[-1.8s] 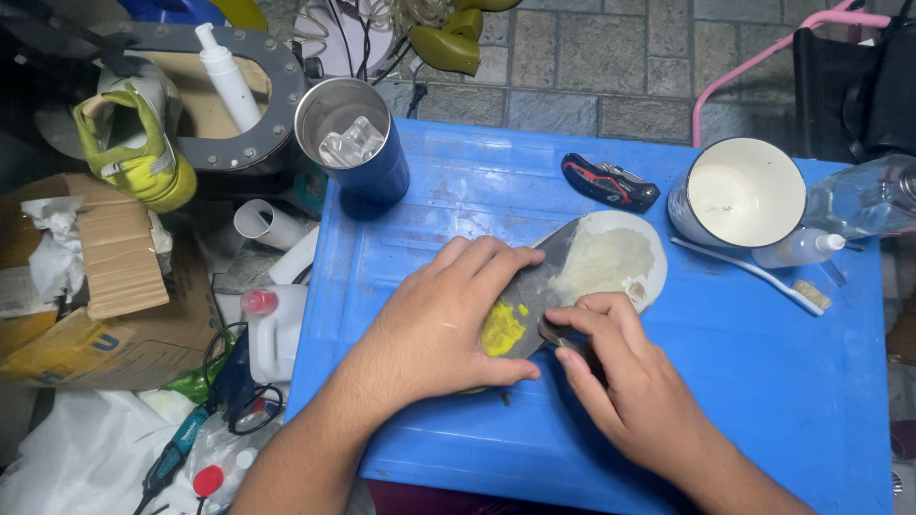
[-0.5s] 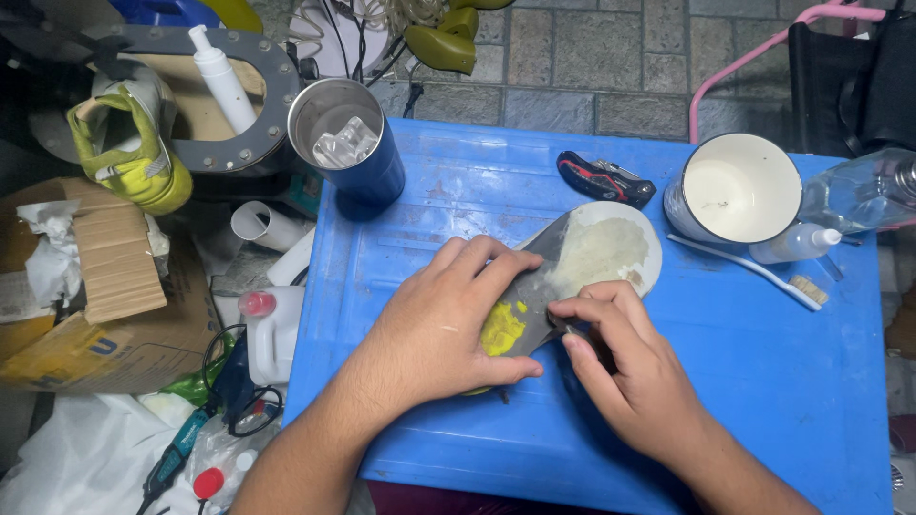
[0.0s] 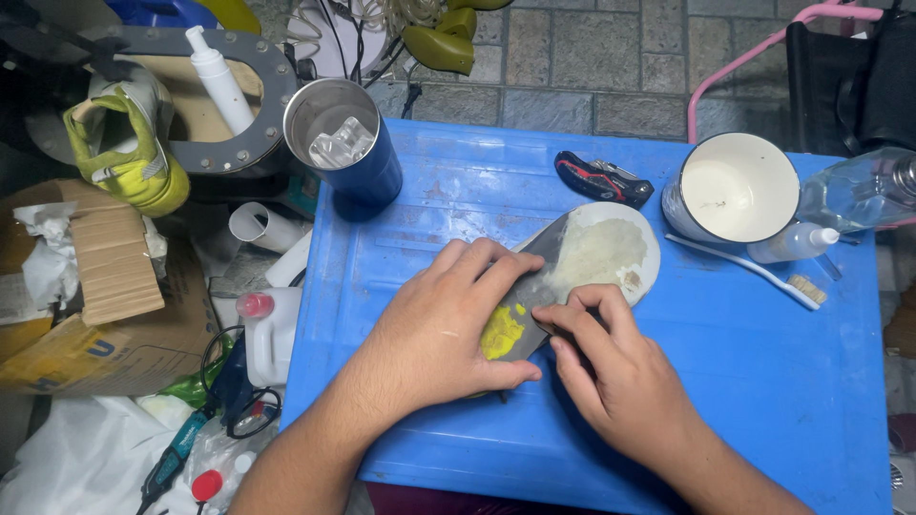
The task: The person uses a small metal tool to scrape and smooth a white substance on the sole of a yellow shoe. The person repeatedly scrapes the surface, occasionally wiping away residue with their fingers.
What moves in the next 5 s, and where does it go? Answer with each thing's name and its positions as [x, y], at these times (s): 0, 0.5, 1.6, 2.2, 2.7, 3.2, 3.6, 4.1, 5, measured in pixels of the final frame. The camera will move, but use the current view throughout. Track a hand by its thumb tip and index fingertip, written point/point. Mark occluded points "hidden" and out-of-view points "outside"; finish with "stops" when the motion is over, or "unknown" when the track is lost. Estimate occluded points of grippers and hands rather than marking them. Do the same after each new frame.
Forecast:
small metal scraping tool: [570, 340] [578, 332] [576, 333] [610, 337] [573, 351] [570, 351] [559, 344] stops
left hand: [527, 380]/[536, 263] [529, 377]/[534, 254] [527, 382]/[530, 253] [502, 370]/[531, 255] [501, 355]/[527, 243] stops
right hand: [558, 349]/[545, 313] [562, 335]/[552, 301] [562, 339]/[553, 308] [592, 352]/[587, 321] [546, 358]/[551, 327] [545, 358]/[546, 322] [538, 353]/[533, 316] [546, 345]/[543, 307] [545, 355]/[542, 309]

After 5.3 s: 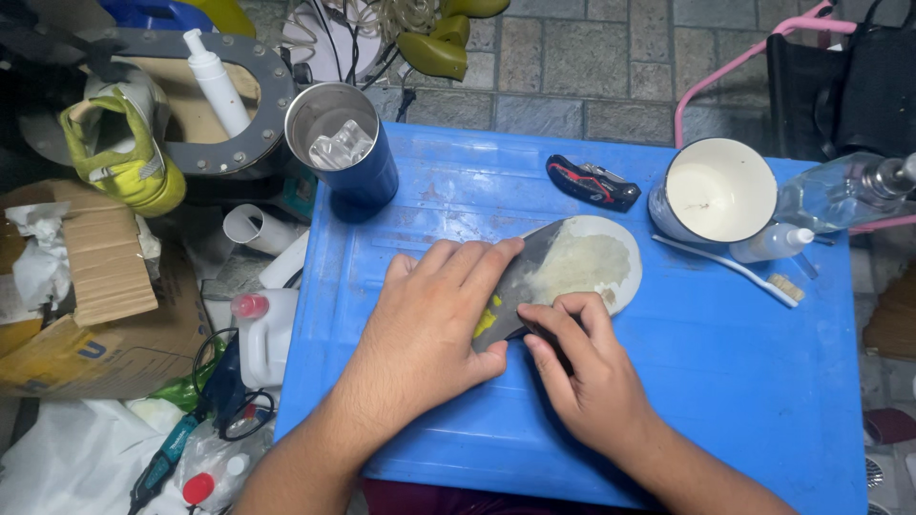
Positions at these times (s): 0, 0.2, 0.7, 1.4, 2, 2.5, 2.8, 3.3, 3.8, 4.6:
yellow shoe with grey and white sole: [524, 285] [526, 288] [540, 308] [538, 303] [533, 299] stops
small metal scraping tool: [551, 342] [548, 340] [563, 348] [583, 350] [579, 358] [579, 355] [572, 349] [563, 342] [557, 345] [570, 344]
left hand: [497, 352]/[511, 245] [517, 347]/[509, 250] [537, 363]/[515, 271] [536, 358]/[505, 278] [530, 355]/[500, 271] stops
right hand: [532, 345]/[528, 310] [528, 339]/[526, 308] [547, 347]/[540, 316] [560, 353]/[563, 315] [553, 364]/[550, 338] [555, 358]/[552, 333] [553, 358]/[546, 316] [544, 352]/[537, 321] [544, 347]/[538, 315] [549, 355]/[545, 316]

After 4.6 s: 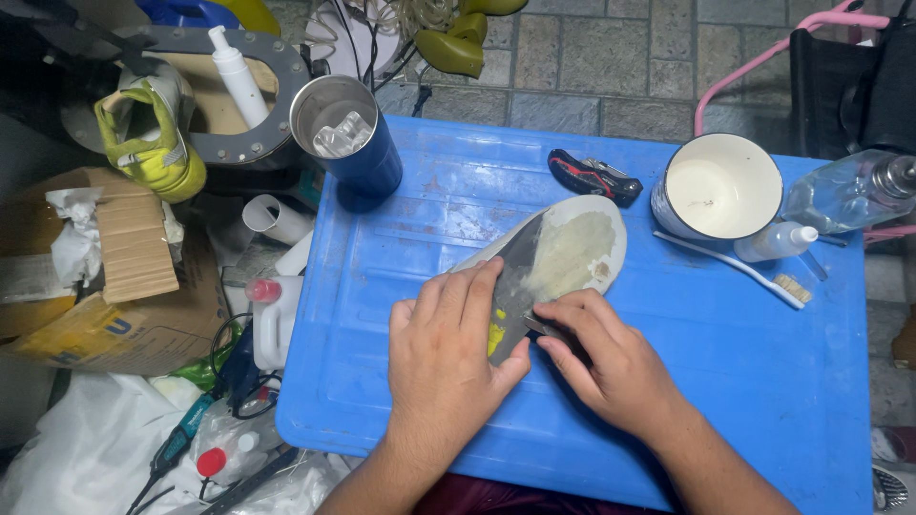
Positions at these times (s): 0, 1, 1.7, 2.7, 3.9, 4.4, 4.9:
right hand: [544, 347]/[541, 309] [539, 346]/[537, 324] [545, 340]/[520, 311] [543, 344]/[540, 323] [541, 340]/[537, 306] [536, 338]/[538, 321] [536, 340]/[535, 322]

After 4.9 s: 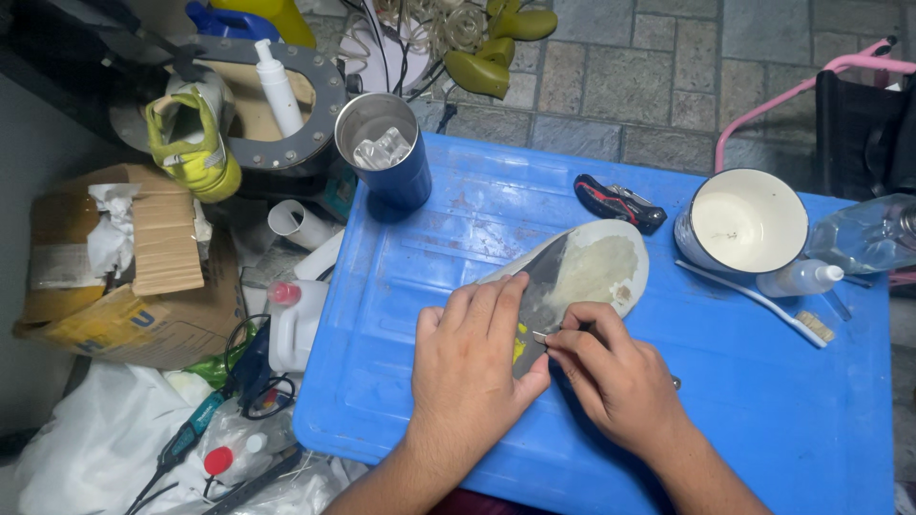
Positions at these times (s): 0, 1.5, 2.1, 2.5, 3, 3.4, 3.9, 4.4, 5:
yellow shoe with grey and white sole: [545, 306] [548, 309] [548, 311] [549, 310] [553, 310] [559, 315] [556, 323] [548, 315] [543, 315]
small metal scraping tool: [584, 352] [579, 359] [567, 351] [576, 356] [576, 355] [574, 362] [561, 353] [599, 346] [650, 322]
left hand: [544, 364]/[520, 274] [549, 369]/[523, 277] [549, 369]/[523, 277] [550, 369]/[522, 276] [551, 370]/[526, 280] [553, 369]/[528, 280] [557, 374]/[527, 288] [547, 372]/[523, 283] [542, 321]/[534, 265]
right hand: [556, 358]/[556, 340] [558, 361]/[546, 327] [556, 354]/[546, 327] [568, 360]/[561, 325] [559, 361]/[550, 331] [559, 361]/[544, 330] [558, 356]/[548, 335] [585, 344]/[579, 321] [628, 324]/[641, 295]

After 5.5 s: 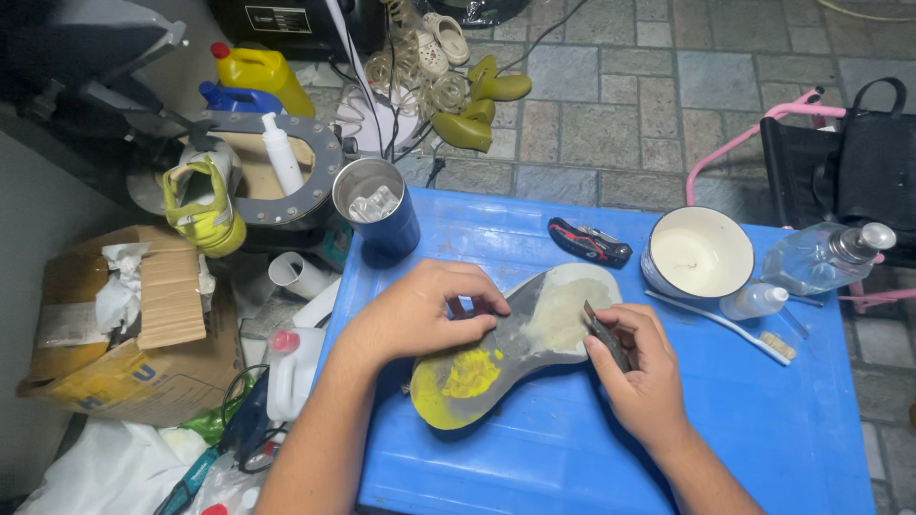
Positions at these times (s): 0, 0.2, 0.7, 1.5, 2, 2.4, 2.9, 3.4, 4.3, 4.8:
yellow shoe with grey and white sole: [515, 343] [511, 339] [514, 344] [516, 347] [518, 369] [518, 372] [517, 370] [516, 372] [514, 365] [513, 322]
small metal scraping tool: [607, 338] [608, 339] [609, 337] [627, 327] [609, 357] [607, 360] [605, 362] [600, 362] [603, 355] [643, 335]
left hand: [489, 326]/[502, 312] [489, 325]/[500, 311] [502, 327]/[499, 317] [484, 433]/[478, 320] [476, 384]/[497, 316] [514, 359]/[505, 349] [502, 362]/[499, 348] [514, 356]/[501, 340] [516, 356]/[513, 339] [501, 365]/[494, 277]
right hand: [590, 342]/[600, 316] [591, 343]/[601, 316] [593, 343]/[601, 315] [613, 333]/[621, 305] [565, 395]/[574, 344] [558, 394]/[573, 354] [553, 396]/[574, 351] [554, 394]/[568, 352] [557, 384]/[569, 347] [627, 333]/[639, 312]

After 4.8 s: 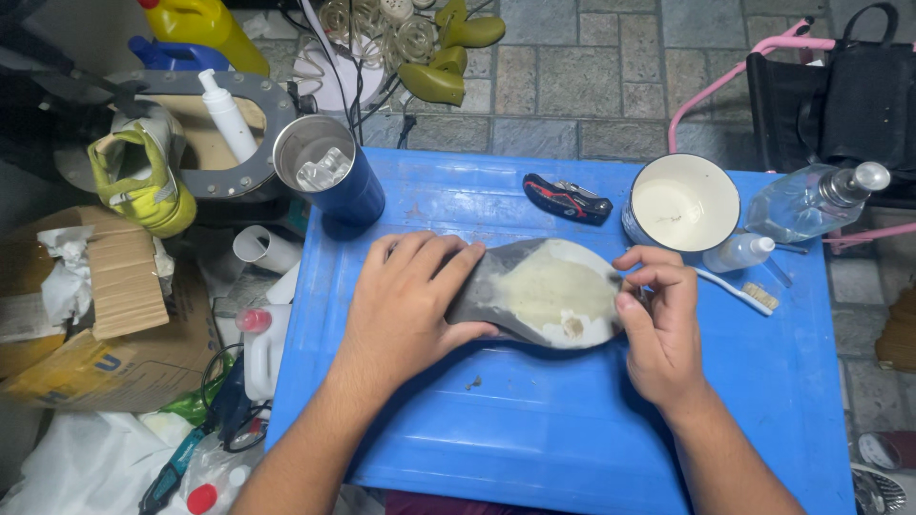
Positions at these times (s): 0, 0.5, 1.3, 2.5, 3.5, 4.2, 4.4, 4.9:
yellow shoe with grey and white sole: [501, 292] [494, 281] [498, 280] [491, 279] stops
small metal scraping tool: [638, 298] [597, 323] [617, 323] [615, 320] [615, 313] [607, 312] stops
left hand: [490, 337]/[478, 245] [503, 329]/[536, 269] [496, 329]/[503, 261] stops
right hand: [622, 297]/[633, 274] [567, 326]/[577, 307] [575, 339]/[571, 316] [571, 336]/[542, 312] [573, 336]/[562, 313] [574, 341]/[538, 312] [572, 341]/[540, 311] [569, 332]/[545, 300]

